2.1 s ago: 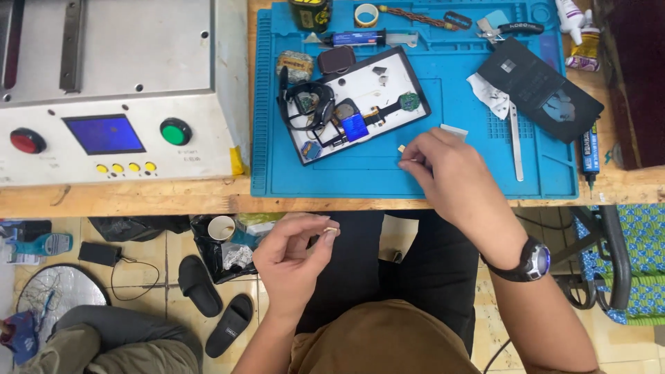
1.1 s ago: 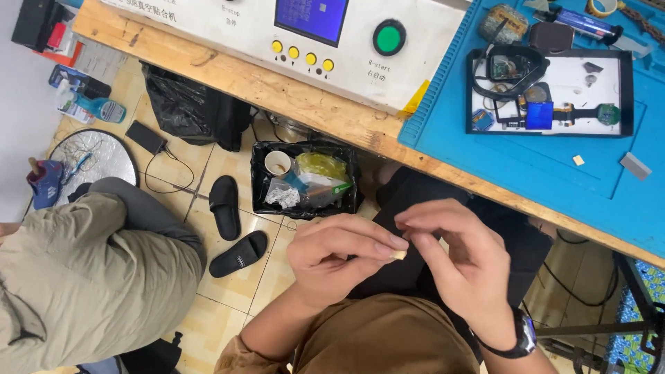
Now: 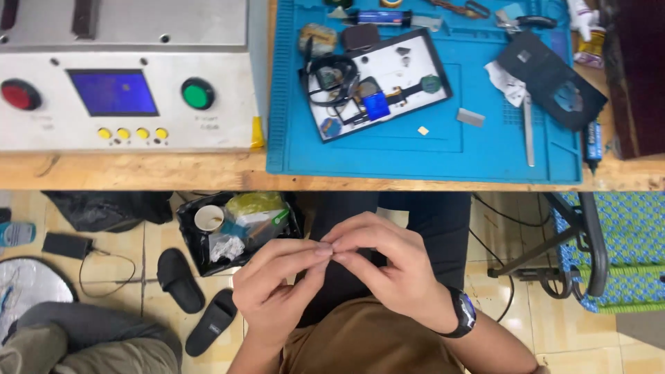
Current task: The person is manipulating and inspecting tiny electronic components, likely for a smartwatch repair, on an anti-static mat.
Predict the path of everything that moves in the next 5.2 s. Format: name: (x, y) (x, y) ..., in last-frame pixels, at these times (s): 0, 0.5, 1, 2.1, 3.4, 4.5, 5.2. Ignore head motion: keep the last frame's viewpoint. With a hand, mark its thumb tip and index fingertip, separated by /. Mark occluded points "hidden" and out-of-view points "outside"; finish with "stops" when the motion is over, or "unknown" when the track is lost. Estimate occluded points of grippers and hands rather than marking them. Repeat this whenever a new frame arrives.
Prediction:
tiny beige component: (343, 240) (374, 216) (396, 187) hidden hidden hidden hidden
grey razor blade: (471, 117) (468, 126) (467, 127) (406, 143) (412, 146) (413, 148) hidden
left hand: (326, 258)/(324, 251) (375, 225)/(375, 210) (393, 197)/(401, 167) (372, 133)/(390, 121) (382, 128)/(389, 125) (376, 126)/(386, 125) (380, 123)/(388, 123)
right hand: (338, 252)/(334, 248) (473, 130)/(479, 119) (473, 133)/(475, 121) (413, 131)/(411, 131) (416, 131)/(415, 141) (412, 133)/(410, 143) (412, 134)/(411, 145)

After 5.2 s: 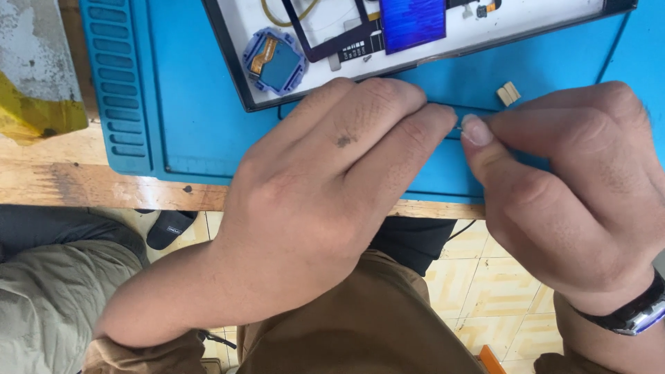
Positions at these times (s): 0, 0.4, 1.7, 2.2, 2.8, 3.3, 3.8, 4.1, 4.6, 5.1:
grey razor blade: hidden hidden hidden hidden hidden hidden (599, 137) (590, 71) (604, 57) (604, 57)
left hand: (420, 125)/(441, 114) (410, 118)/(439, 119) (405, 122)/(433, 126) (414, 124)/(432, 121) (415, 122)/(435, 120) (416, 113)/(438, 119) (443, 156)/(454, 132) (469, 196)/(466, 178) outside unknown
right hand: (482, 121)/(470, 148) (500, 122)/(474, 130) (488, 105)/(474, 124) (484, 103)/(474, 112) (487, 116)/(471, 116) (485, 104)/(471, 117) (654, 134)/(652, 126) outside (463, 290)/(472, 248) (404, 219)/(409, 214)

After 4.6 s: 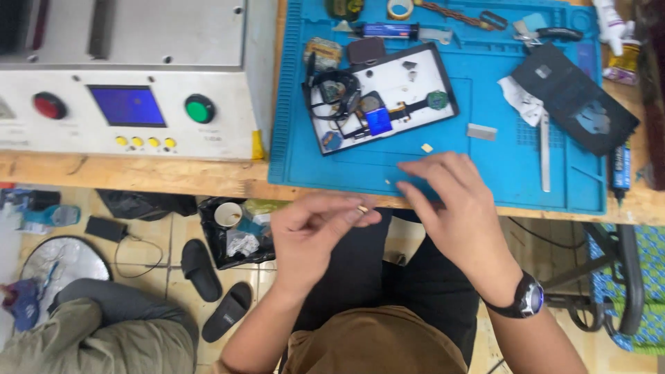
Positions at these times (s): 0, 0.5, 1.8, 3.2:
tiny beige component: (363, 209) (353, 287) (305, 311) hidden
left hand: (355, 212)/(359, 205) (351, 290)/(351, 270) (305, 318)/(296, 298) (376, 223)/(378, 204)
right hand: (402, 184)/(402, 168) (390, 186)/(391, 183) (314, 248)/(307, 253) (434, 155)/(438, 157)

